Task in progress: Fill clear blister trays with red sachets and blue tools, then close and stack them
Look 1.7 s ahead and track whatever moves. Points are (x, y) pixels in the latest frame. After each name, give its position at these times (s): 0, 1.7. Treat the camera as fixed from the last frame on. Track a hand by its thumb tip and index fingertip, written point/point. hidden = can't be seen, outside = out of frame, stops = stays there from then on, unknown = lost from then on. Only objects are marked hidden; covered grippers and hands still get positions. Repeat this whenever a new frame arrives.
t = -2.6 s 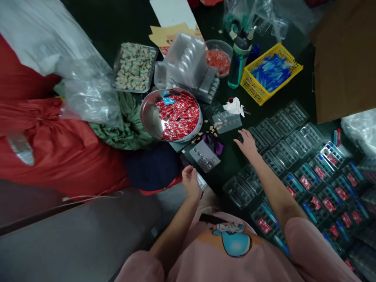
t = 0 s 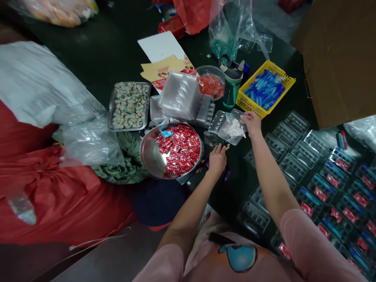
clear plastic blister tray: (233, 127) (225, 118)
left hand: (225, 156)/(228, 147) (195, 136)/(182, 122)
right hand: (241, 115)/(244, 114) (229, 138)/(228, 134)

